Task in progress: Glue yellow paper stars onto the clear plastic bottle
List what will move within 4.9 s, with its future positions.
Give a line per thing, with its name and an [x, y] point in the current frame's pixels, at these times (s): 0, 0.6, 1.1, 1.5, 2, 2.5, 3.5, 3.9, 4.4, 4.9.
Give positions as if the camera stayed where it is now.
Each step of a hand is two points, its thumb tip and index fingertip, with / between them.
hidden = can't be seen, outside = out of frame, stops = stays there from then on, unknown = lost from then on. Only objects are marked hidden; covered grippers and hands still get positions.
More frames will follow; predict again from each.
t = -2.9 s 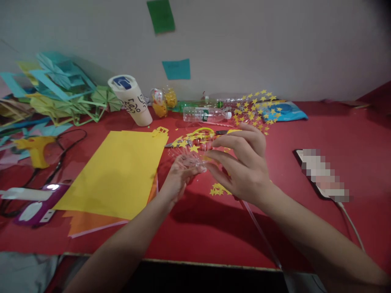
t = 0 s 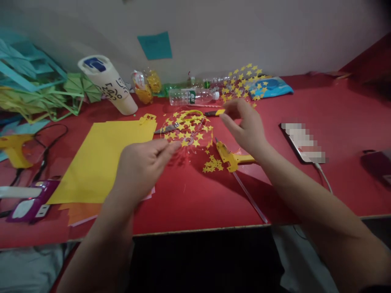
yellow hot glue gun: [229, 157] [229, 157] [229, 157] [229, 157] [229, 157] [229, 154] [235, 158] [236, 158] [237, 158] [237, 161]
small yellow paper star: hidden hidden [210, 163] [210, 163] [211, 163] [204, 160] [194, 151] stops
left hand: [179, 143]/[162, 168] [203, 171]/[203, 173] [209, 167]/[209, 175] [210, 165]/[210, 171] [208, 166]/[209, 169] [202, 162]/[202, 167] [191, 153]/[193, 158] [190, 153]/[193, 159] stops
right hand: [220, 116]/[219, 111] [211, 169]/[214, 173] [215, 162]/[216, 166] [214, 166]/[213, 168] [220, 160]/[219, 161] [243, 157]/[237, 154] [225, 168]/[222, 170] [224, 168]/[218, 167] [223, 167]/[219, 168] [220, 167]/[235, 173]

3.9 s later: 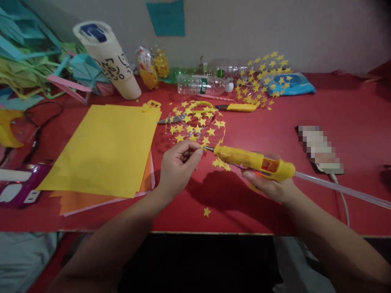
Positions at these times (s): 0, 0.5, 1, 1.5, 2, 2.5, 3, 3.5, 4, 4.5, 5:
yellow hot glue gun: [254, 162] [253, 162] [252, 165] [245, 149] [242, 145] stops
small yellow paper star: [203, 148] [204, 148] [204, 149] [217, 164] [220, 166] [224, 158] [216, 151] [214, 148] stops
left hand: [200, 150]/[202, 157] [200, 150]/[202, 158] [200, 152]/[204, 159] [216, 165]/[215, 171] [217, 166]/[215, 172] [207, 163]/[212, 155] [208, 167]/[214, 150] [207, 165]/[214, 150] [207, 165]/[212, 150] [207, 163]/[211, 152] [203, 161]/[209, 148]
right hand: [239, 172]/[229, 170] [237, 171]/[231, 171] [234, 170]/[250, 178] [258, 154]/[251, 152] [226, 166]/[223, 171] [227, 155]/[228, 162] [220, 149]/[222, 157] [217, 147]/[220, 156] [215, 145]/[217, 152] [214, 146]/[214, 149] [228, 135]/[222, 140]

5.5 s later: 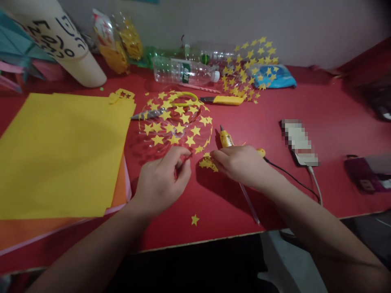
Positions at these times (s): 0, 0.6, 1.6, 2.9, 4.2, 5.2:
yellow hot glue gun: [228, 142] [228, 142] [228, 142] [233, 135] [242, 167] [241, 167]
small yellow paper star: hidden [204, 161] [206, 168] [195, 160] [186, 153] [187, 153]
left hand: [184, 161]/[189, 156] [199, 173]/[202, 175] [205, 169]/[202, 174] [190, 162]/[190, 170] [181, 156]/[182, 163] [182, 156]/[183, 162]
right hand: [217, 158]/[221, 162] [211, 158]/[213, 163] [208, 175]/[205, 170] [246, 146]/[239, 138] [224, 183]/[228, 185] [224, 181]/[229, 186]

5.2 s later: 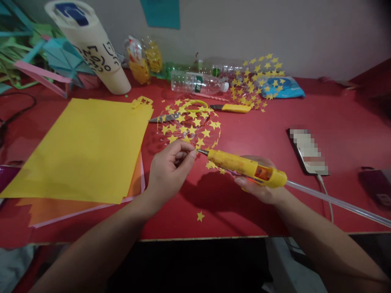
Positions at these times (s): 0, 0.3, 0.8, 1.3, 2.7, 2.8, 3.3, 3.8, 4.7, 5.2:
yellow hot glue gun: [246, 167] [249, 169] [236, 147] [231, 141] stops
small yellow paper star: [197, 151] [199, 151] [209, 163] [213, 166] [201, 158] [200, 157] [201, 152] [200, 152] [200, 152] hidden
left hand: [193, 153]/[194, 159] [193, 156]/[198, 158] [203, 164]/[206, 168] [208, 166]/[208, 171] [191, 157]/[199, 153] [192, 157]/[199, 153] [191, 158]/[200, 153] [191, 158]/[201, 152] [189, 157]/[197, 151] [188, 152]/[190, 150]
right hand: [229, 177]/[234, 182] [230, 176]/[245, 184] [251, 157]/[240, 148] [221, 171]/[215, 173] [203, 154]/[202, 159] [203, 154]/[202, 159] [202, 150]/[200, 157] [202, 148]/[200, 153] [214, 149]/[204, 150] [235, 127]/[227, 124]

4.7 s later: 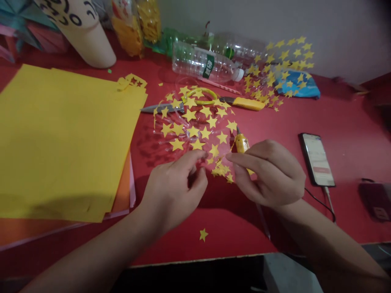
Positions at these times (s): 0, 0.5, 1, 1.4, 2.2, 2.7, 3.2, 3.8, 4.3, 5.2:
yellow hot glue gun: [243, 146] [243, 146] [243, 146] [243, 146] [243, 146] [243, 146] [243, 146] [243, 146] [242, 153] [291, 206]
small yellow paper star: [203, 234] [203, 234] [203, 234] [203, 234] [203, 234] [214, 206] [225, 177] [224, 177] [220, 172] [206, 156]
left hand: [196, 168]/[205, 158] [200, 167]/[200, 161] [151, 115]/[158, 108] [156, 110]/[156, 116] [217, 177]/[215, 176] [221, 183]/[222, 184] [233, 186]/[232, 185] [228, 187]/[226, 196] [221, 184]/[221, 196] [206, 169]/[208, 179]
right hand: [234, 163]/[222, 165] [264, 134]/[254, 130] [230, 116]/[227, 104] [233, 100]/[235, 89] [213, 217]/[210, 207] [209, 231]/[212, 229] [239, 186]/[231, 184] [234, 185]/[234, 189] [261, 164]/[250, 154] [273, 230]/[262, 214]

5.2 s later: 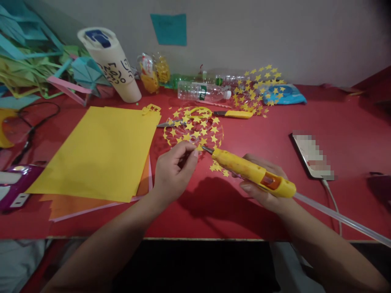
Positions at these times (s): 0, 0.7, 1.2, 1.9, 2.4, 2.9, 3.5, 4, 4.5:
yellow hot glue gun: [252, 172] [249, 173] [249, 172] [245, 176] [239, 151] [235, 141] stops
small yellow paper star: [199, 148] [199, 150] [201, 149] [201, 150] [214, 164] [218, 169] [219, 158] [213, 154] [215, 156]
left hand: [196, 152]/[198, 159] [196, 153]/[197, 162] [196, 153]/[197, 162] [196, 154]/[200, 159] [212, 166]/[211, 174] [216, 171]/[215, 178] [204, 166]/[209, 150] [203, 170]/[209, 151] [202, 169]/[209, 151]
right hand: [236, 183]/[238, 182] [232, 180]/[248, 187] [233, 180]/[247, 187] [228, 181]/[243, 183] [255, 159]/[245, 151] [224, 170]/[220, 173] [225, 156]/[226, 162] [217, 152]/[219, 158] [217, 150]/[219, 157]

